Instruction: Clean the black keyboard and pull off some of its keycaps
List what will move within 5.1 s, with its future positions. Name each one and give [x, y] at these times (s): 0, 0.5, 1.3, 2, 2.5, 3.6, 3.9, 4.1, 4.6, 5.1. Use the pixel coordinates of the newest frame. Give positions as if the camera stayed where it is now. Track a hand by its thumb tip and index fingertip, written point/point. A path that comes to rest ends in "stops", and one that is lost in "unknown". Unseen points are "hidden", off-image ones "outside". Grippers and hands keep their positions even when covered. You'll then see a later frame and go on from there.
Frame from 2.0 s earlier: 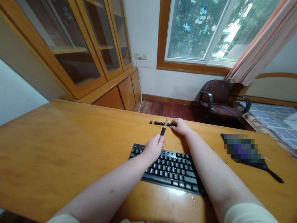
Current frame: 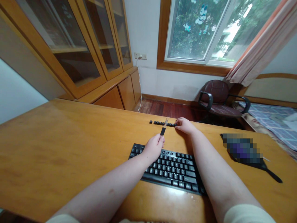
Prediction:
wire keycap puller with black handle: [163, 131] [163, 131] [163, 131] [163, 132] [163, 131] [189, 144] [185, 145] [184, 144] [182, 146] [181, 148]
left hand: [163, 137]/[163, 143] [163, 138]/[164, 143] [163, 137]/[163, 143] [163, 137]/[164, 143] [163, 138]/[164, 143] [180, 160]/[177, 147] [180, 159]/[177, 148] [180, 160]/[177, 149] [180, 159]/[175, 151] [179, 156]/[176, 154]
right hand: [176, 127]/[175, 125] [176, 127]/[175, 125] [169, 127]/[167, 124] [168, 126]/[167, 123] [168, 125]/[167, 123] [190, 141]/[186, 144] [186, 143]/[181, 145] [185, 143]/[181, 144] [183, 145]/[177, 149] [177, 151]/[176, 153]

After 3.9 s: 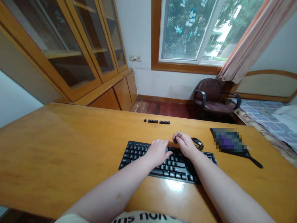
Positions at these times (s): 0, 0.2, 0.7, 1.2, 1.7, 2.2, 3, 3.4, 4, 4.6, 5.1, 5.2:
left hand: [172, 153]/[170, 144] [172, 153]/[170, 145] [172, 153]/[168, 146] [171, 151]/[169, 149] [171, 150]/[170, 150] [171, 148]/[171, 146] [170, 148]/[170, 140] [173, 152]/[169, 139] [170, 148]/[168, 141] [170, 148]/[169, 143] [172, 150]/[176, 145] [172, 150]/[176, 147]
right hand: [177, 138]/[173, 140] [176, 138]/[172, 139] [173, 140]/[169, 144] [169, 145]/[168, 148] [170, 143]/[168, 147] [173, 137]/[172, 142] [172, 138]/[170, 141] [169, 141]/[168, 145] [170, 140]/[170, 144] [173, 136]/[172, 140] stops

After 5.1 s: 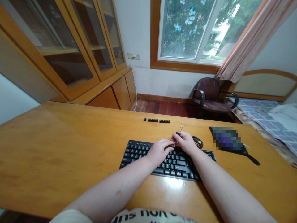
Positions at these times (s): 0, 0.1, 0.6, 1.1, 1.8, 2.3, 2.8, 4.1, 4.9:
wire keycap puller with black handle: [178, 134] [178, 134] [176, 135] [178, 136] [181, 114] [177, 121] [175, 119] [172, 120] [172, 120]
black keycap: [173, 146] [173, 146] [172, 144] [169, 142] [176, 116] [173, 122] [171, 122] stops
left hand: [173, 149]/[176, 144] [173, 149]/[176, 145] [172, 147]/[174, 143] [171, 145]/[166, 140] [173, 146]/[172, 145] [173, 146]/[173, 147] stops
right hand: [173, 134]/[173, 140] [173, 134]/[173, 140] [172, 136]/[172, 140] [172, 145]/[168, 140] [177, 119]/[177, 117] [174, 124]/[174, 123] [171, 122]/[172, 119] [169, 122]/[170, 122] [169, 122]/[169, 122]

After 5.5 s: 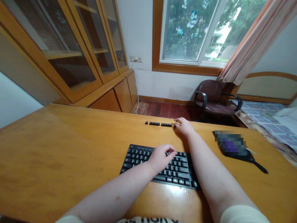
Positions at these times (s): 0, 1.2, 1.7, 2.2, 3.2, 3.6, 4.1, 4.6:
wire keycap puller with black handle: [178, 123] [178, 124] [194, 125] [175, 145] [183, 140] [183, 142] stops
black keyboard: [169, 167] [169, 167] [170, 167] [164, 172] stops
left hand: [175, 153]/[176, 154] [175, 153]/[176, 154] [180, 165]/[175, 146] [176, 161]/[172, 155] [172, 150]/[173, 145] [173, 151]/[176, 146] [171, 150]/[174, 145] [170, 149]/[174, 143]
right hand: [175, 124]/[174, 122] [175, 126]/[175, 123] [195, 119]/[189, 122] [171, 144]/[173, 151] [178, 140]/[174, 145] [178, 144]/[174, 146] stops

